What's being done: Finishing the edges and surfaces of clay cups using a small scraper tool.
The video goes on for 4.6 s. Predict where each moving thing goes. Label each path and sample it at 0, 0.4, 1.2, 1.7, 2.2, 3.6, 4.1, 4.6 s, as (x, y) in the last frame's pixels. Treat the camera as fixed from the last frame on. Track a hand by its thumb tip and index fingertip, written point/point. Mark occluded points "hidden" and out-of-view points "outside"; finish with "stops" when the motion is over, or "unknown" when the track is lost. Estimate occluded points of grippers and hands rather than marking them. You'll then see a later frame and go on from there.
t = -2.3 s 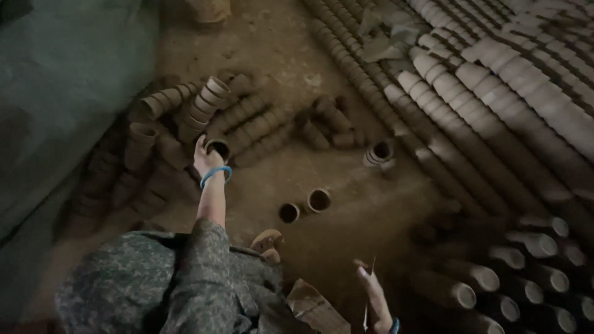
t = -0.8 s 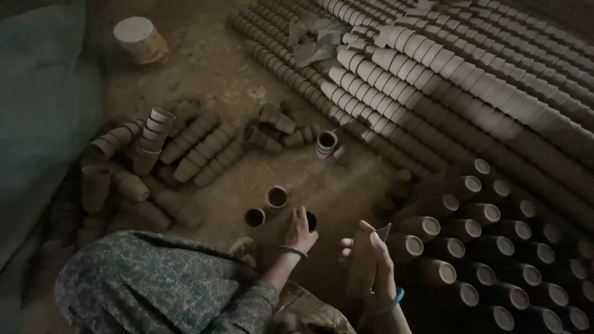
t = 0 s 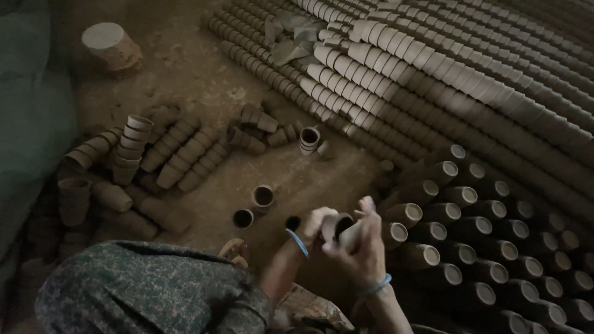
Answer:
small flat scraper: (352, 236) (369, 238) (366, 259) (343, 254) (354, 256) (354, 250) (342, 253) (362, 257)
small clay cup: (338, 229) (348, 239) (323, 213) (340, 239) (344, 243) (344, 241) (337, 243) (344, 251)
left hand: (327, 210)/(332, 221) (349, 237)/(345, 242) (318, 194)/(313, 210) (341, 228)/(347, 225) (342, 221)/(337, 229) (340, 227)/(337, 239) (336, 227)/(337, 234) (343, 228)/(338, 235)
right hand: (329, 245)/(363, 203) (350, 226)/(357, 208) (364, 238)/(357, 215) (327, 256)/(360, 214) (351, 228)/(350, 219) (334, 245)/(354, 221) (330, 247)/(349, 222) (355, 222)/(340, 229)

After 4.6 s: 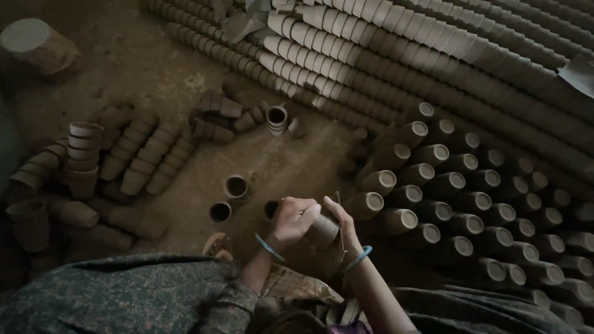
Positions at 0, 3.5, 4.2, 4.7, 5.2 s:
small flat scraper: (341, 232) (327, 236) (338, 249) (363, 213) (381, 186)
left hand: (317, 206)/(314, 214) (354, 155)/(348, 150) (229, 204)/(203, 184) (243, 198)/(234, 188) (232, 175)/(229, 176)
right hand: (329, 197)/(315, 207) (316, 223)/(314, 221) (351, 215)/(335, 205) unknown

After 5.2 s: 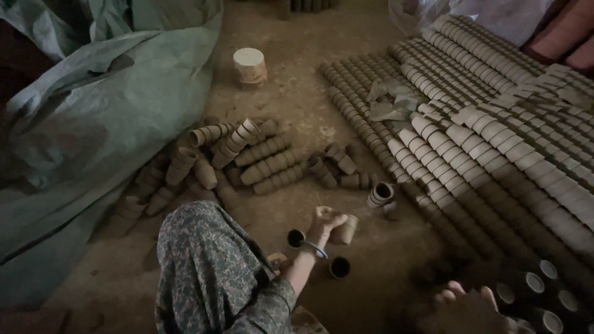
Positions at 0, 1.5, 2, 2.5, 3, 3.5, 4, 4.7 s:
small flat scraper: (469, 314) hidden (381, 289) (390, 302) (392, 323) (397, 313) (396, 314) (370, 325)
small clay cup: (343, 228) (367, 254) (378, 283) (384, 290) (381, 306) (383, 302) (387, 304) (406, 278)
left hand: (343, 216)/(337, 215) (366, 231)/(366, 242) (374, 257)/(377, 268) (381, 268)/(374, 275) (388, 276)/(376, 283) (380, 282)/(376, 283) (386, 285)/(379, 294) (407, 257)/(402, 267)

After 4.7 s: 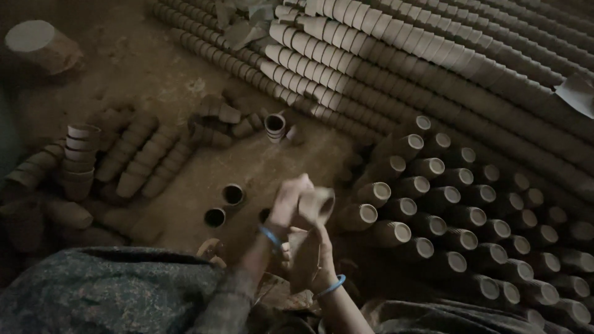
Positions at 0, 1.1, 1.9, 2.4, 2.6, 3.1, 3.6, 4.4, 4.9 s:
small flat scraper: (305, 261) (308, 278) (304, 247) (308, 254) (316, 244) (292, 254) (329, 247) (293, 252) (324, 242)
small clay cup: (232, 195) (232, 195) (229, 192) (233, 185) (246, 194) (279, 248) (315, 257) (291, 241) (304, 240)
left hand: (309, 185)/(311, 195) (358, 166)/(358, 164) (235, 200)/(229, 172) (238, 183)/(229, 167) (242, 184)/(251, 175) (306, 218)/(309, 221) (313, 230)/(311, 236) (295, 202)/(299, 208) (305, 210)/(304, 217)
right hand: (325, 223)/(290, 226) (321, 247)/(308, 240) (307, 217)/(295, 219) (315, 219)/(300, 219) (322, 214)/(310, 208) (272, 260)/(289, 210) (343, 213)/(310, 207) (280, 257)/(303, 205) (308, 219)/(309, 207)

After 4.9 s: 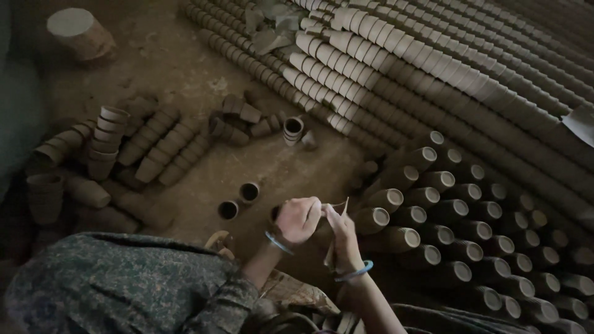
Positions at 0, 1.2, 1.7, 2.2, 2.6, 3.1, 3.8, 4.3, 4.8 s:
small flat scraper: (336, 237) (340, 239) (340, 238) (342, 246) (339, 264) (324, 266) (323, 268) (328, 254) (320, 249)
small clay cup: (323, 227) (325, 233) (326, 231) (312, 216) (321, 182) (343, 171) hidden hidden hidden
small clay cup: (227, 210) (227, 210) (227, 210) (227, 210) (227, 210) (227, 210) (227, 210) (227, 210) (234, 198)
left hand: (320, 204)/(318, 212) (321, 209)/(317, 216) (327, 219)/(321, 222) (302, 188)/(318, 204) (323, 191)/(313, 164) (347, 182)/(347, 157) (354, 180)/(361, 173) (278, 179)/(278, 169) (238, 218)/(223, 194)
right hand: (324, 212)/(324, 202) (330, 218)/(332, 206) (334, 214)/(325, 212) (341, 216)/(320, 217) (351, 234)/(330, 231) (329, 240)/(316, 243) (327, 247)/(308, 254) (334, 230)/(319, 231) (320, 225)/(315, 221)

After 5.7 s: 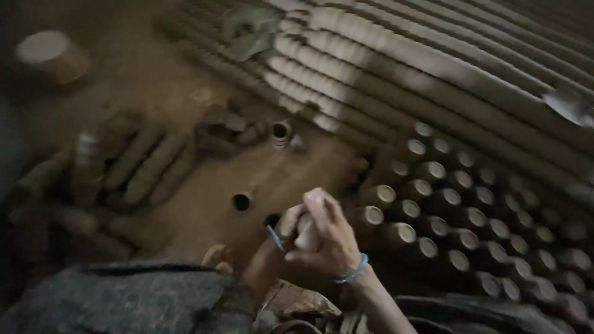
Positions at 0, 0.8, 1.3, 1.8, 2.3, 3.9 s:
small flat scraper: (307, 237) (338, 243) (337, 241) (336, 240) (351, 227) (327, 245)
small clay cup: (305, 225) (324, 219) (314, 223) (329, 224) (296, 200) (372, 132)
left hand: (306, 193)/(315, 199) (309, 197)/(321, 211) (323, 215)/(327, 209) (320, 205)/(323, 210) (281, 185)/(295, 190) (366, 143)/(371, 134)
right hand: (292, 253)/(311, 195) (340, 208)/(320, 209) (293, 232)/(308, 190) (349, 204)/(316, 200) (331, 220)/(361, 188) (348, 238)/(329, 231)

